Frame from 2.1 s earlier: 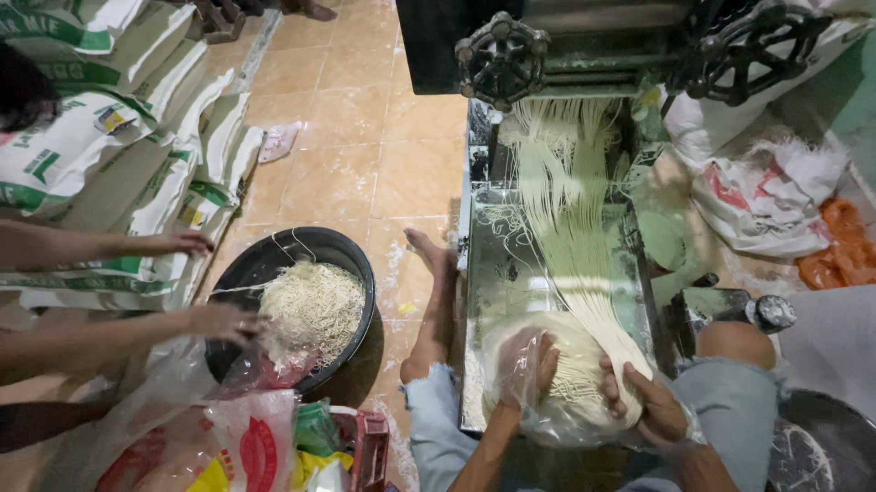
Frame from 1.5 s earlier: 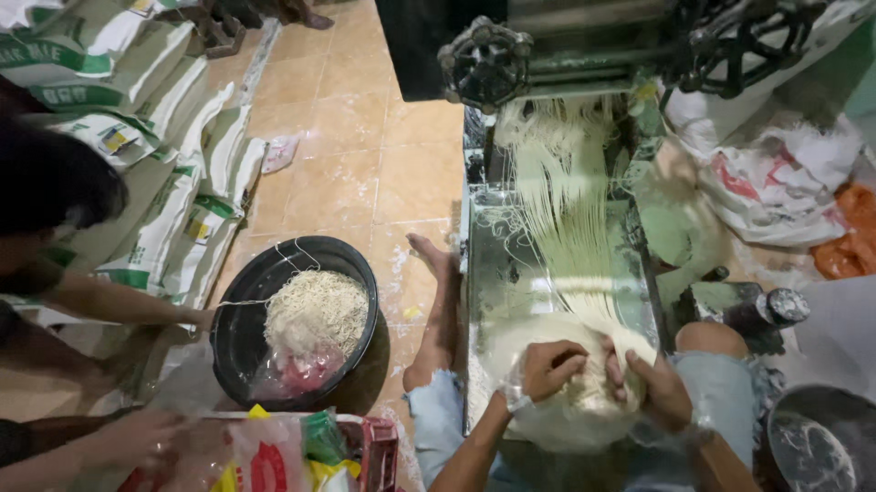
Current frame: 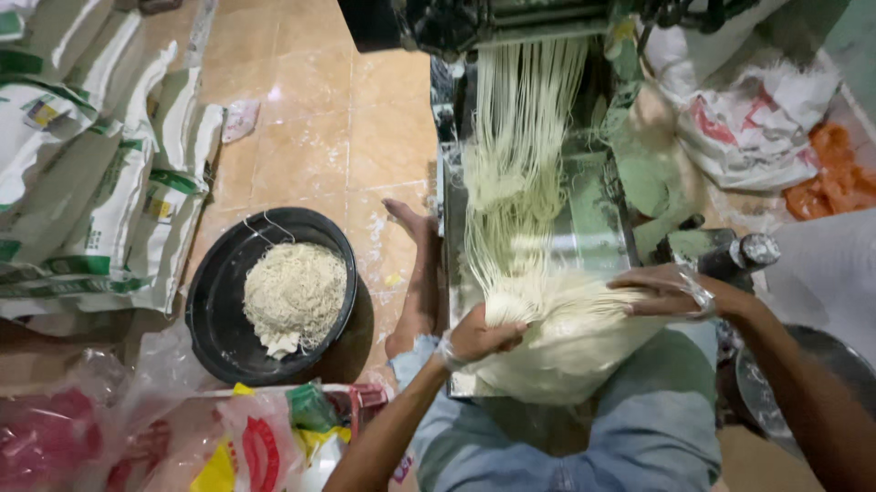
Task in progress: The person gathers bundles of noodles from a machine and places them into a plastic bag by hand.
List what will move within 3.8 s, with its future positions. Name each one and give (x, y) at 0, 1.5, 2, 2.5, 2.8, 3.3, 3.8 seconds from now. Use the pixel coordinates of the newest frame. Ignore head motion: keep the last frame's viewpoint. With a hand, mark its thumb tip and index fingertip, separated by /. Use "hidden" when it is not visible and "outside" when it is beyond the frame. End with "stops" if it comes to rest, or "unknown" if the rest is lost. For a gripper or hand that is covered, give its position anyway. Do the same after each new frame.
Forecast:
clear plastic bag of noodles: (561, 342) (557, 332) (567, 353) (573, 346) (572, 327) (569, 325) (567, 316)
bundle of long pale noodles: (517, 287) (579, 219) (568, 304) (536, 285) (510, 298) (527, 250) (524, 260)
left hand: (525, 331)/(512, 347) (520, 356)/(537, 327) (541, 320)/(561, 337) (479, 261)/(492, 257) (509, 346)/(523, 355) (516, 352)/(501, 351) (500, 334)/(512, 319)
right hand: (633, 317)/(609, 294) (669, 174)/(571, 166) (630, 308)/(618, 316) (628, 344)/(640, 350) (645, 319)/(614, 296) (520, 368)/(508, 332) (505, 339)/(496, 329)

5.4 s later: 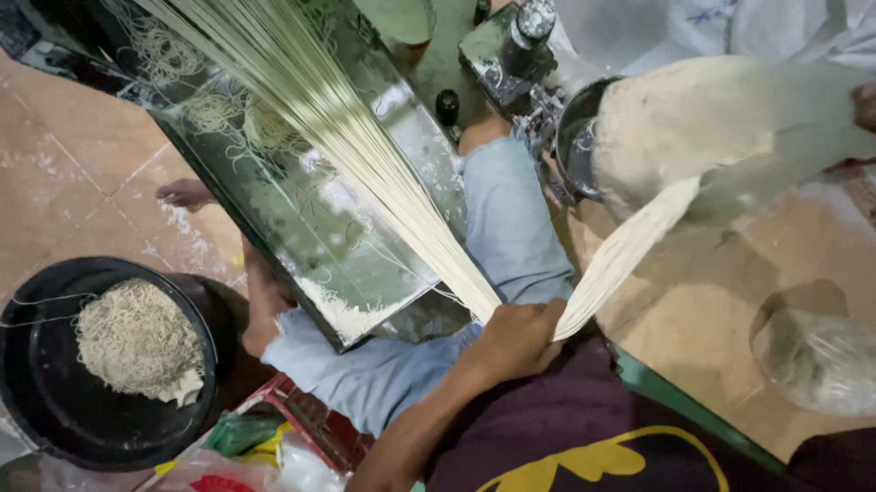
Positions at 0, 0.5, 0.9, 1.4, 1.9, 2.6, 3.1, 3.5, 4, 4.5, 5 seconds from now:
bundle of long pale noodles: (472, 294) (479, 250) (487, 241) (508, 209) (499, 212) (530, 183) (523, 203) (507, 110) (539, 170) (567, 157) (576, 166)
left hand: (556, 351)/(557, 327) (555, 304)/(548, 279) (562, 282)/(556, 261) (478, 251)/(486, 236) (571, 238)/(558, 228) (510, 211)/(513, 196) (522, 228)/(518, 211) (438, 142)/(444, 129) (516, 186)/(516, 186) (512, 198)/(507, 194) (518, 212)/(510, 201)

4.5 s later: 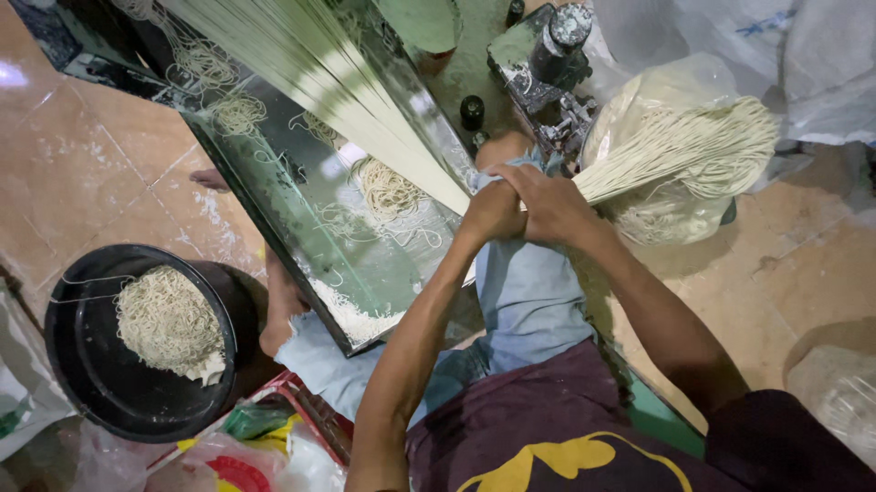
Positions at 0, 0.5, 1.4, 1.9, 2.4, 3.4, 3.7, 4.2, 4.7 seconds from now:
clear plastic bag of noodles: (668, 150) (668, 150) (668, 150) (668, 150) (668, 150) (695, 152) (674, 160) (686, 153) (691, 147)
bundle of long pale noodles: (582, 189) (591, 199) (603, 178) (659, 165) (718, 180) (698, 96) (680, 127) (729, 104) (693, 106)
left hand: (528, 219)/(524, 212) (533, 234)/(526, 221) (556, 194)/(559, 193) (544, 173)/(540, 176) (535, 136)/(527, 146) (694, 19)/(699, 43) outside/(684, 18) (722, 8)/(714, 4) (687, 38)/(714, 24)
right hand: (518, 229)/(491, 176) (529, 240)/(499, 189) (630, 197)/(642, 145) (552, 217)/(546, 159) (577, 200)/(586, 165) (695, 134)/(719, 82) (619, 111)/(628, 91) (629, 104)/(633, 90) (775, 119)/(788, 138)

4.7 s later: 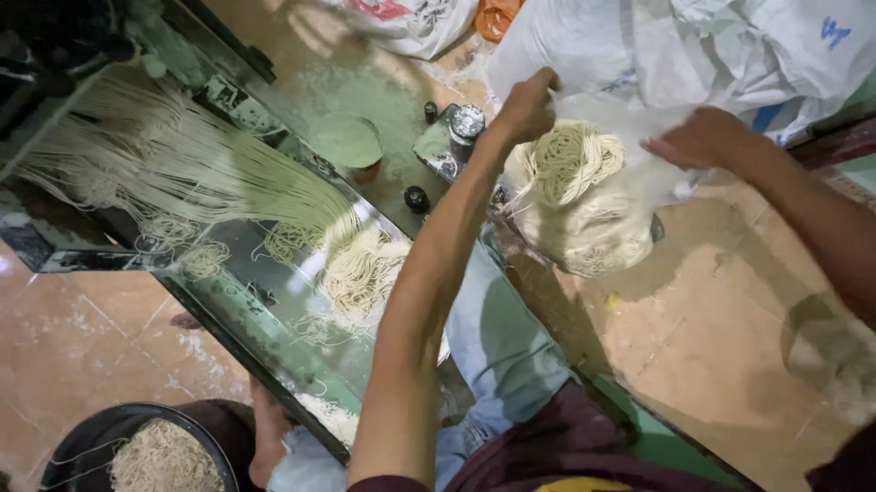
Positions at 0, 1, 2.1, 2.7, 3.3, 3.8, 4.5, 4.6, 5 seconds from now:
clear plastic bag of noodles: (589, 191) (529, 281) outside outside outside (264, 486) (301, 447) (310, 437) (297, 440)
bundle of long pale noodles: (575, 161) (527, 266) (299, 436) (301, 450) (265, 487) (316, 425) hidden hidden hidden
left hand: (545, 118)/(560, 105) (328, 465)/(348, 378) outside outside outside outside outside/(326, 467) (336, 477)/(297, 459) (330, 470)/(337, 440)
right hand: (637, 157)/(660, 166) (716, 145)/(711, 109) (330, 340)/(335, 330) (374, 430)/(343, 402) (324, 432)/(275, 411) outside/(334, 459) (334, 423)/(329, 417) stops

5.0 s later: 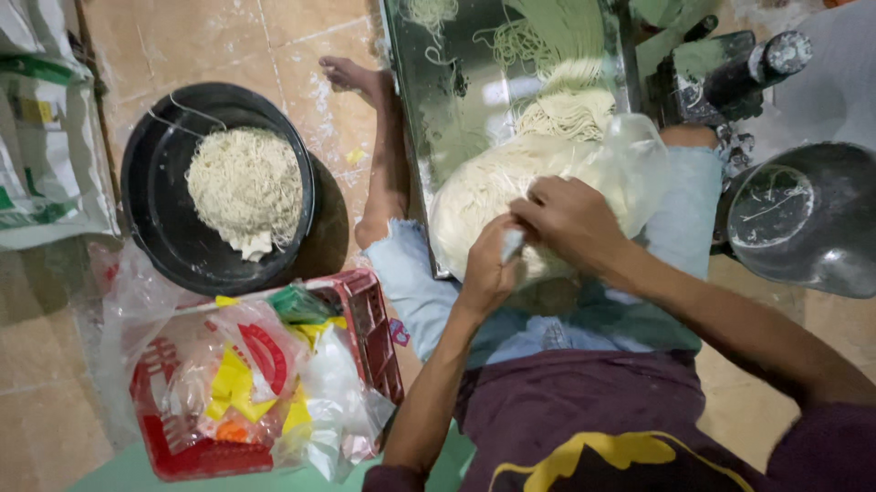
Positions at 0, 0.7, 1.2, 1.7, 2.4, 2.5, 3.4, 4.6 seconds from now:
clear plastic bag of noodles: (527, 205) (518, 215) (513, 215) (518, 215) (522, 217) (519, 215) (527, 227) (536, 239)
left hand: (522, 255)/(529, 237) (531, 240)/(527, 237) (541, 255)/(530, 220) (524, 233)/(529, 220) (571, 241)/(569, 243) (570, 243)/(564, 249) (441, 229)/(423, 262) (518, 240)/(525, 248)
right hand: (522, 225)/(520, 215) (596, 239)/(592, 231) (535, 276)/(523, 284) (534, 225)/(543, 219) (542, 229)/(563, 250) (532, 233)/(561, 261) (603, 219)/(619, 216) (559, 252)/(565, 258)

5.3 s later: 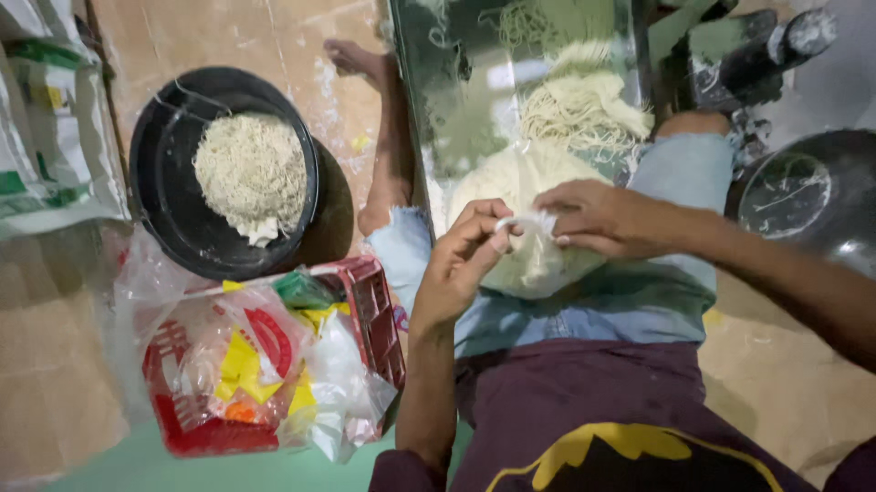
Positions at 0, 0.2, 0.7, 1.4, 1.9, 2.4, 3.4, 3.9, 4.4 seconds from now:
clear plastic bag of noodles: (531, 221) (532, 226) (528, 230) (522, 239) (519, 236) (512, 238) (510, 244) (518, 240) (536, 238)
left hand: (508, 246)/(516, 254) (508, 234)/(517, 238) (538, 236)/(525, 174) (560, 239)/(555, 164) (549, 233)/(517, 222) (546, 237)/(517, 221) (559, 244)/(546, 253) (539, 257)/(532, 261) (472, 265)/(435, 253)
right hand: (565, 250)/(558, 244) (556, 257)/(560, 253) (560, 233)/(551, 240) (575, 254)/(550, 236) (563, 236)/(558, 224) (563, 230)/(562, 217) (560, 229)/(569, 248) (562, 209)/(553, 199) (523, 259)/(526, 245)

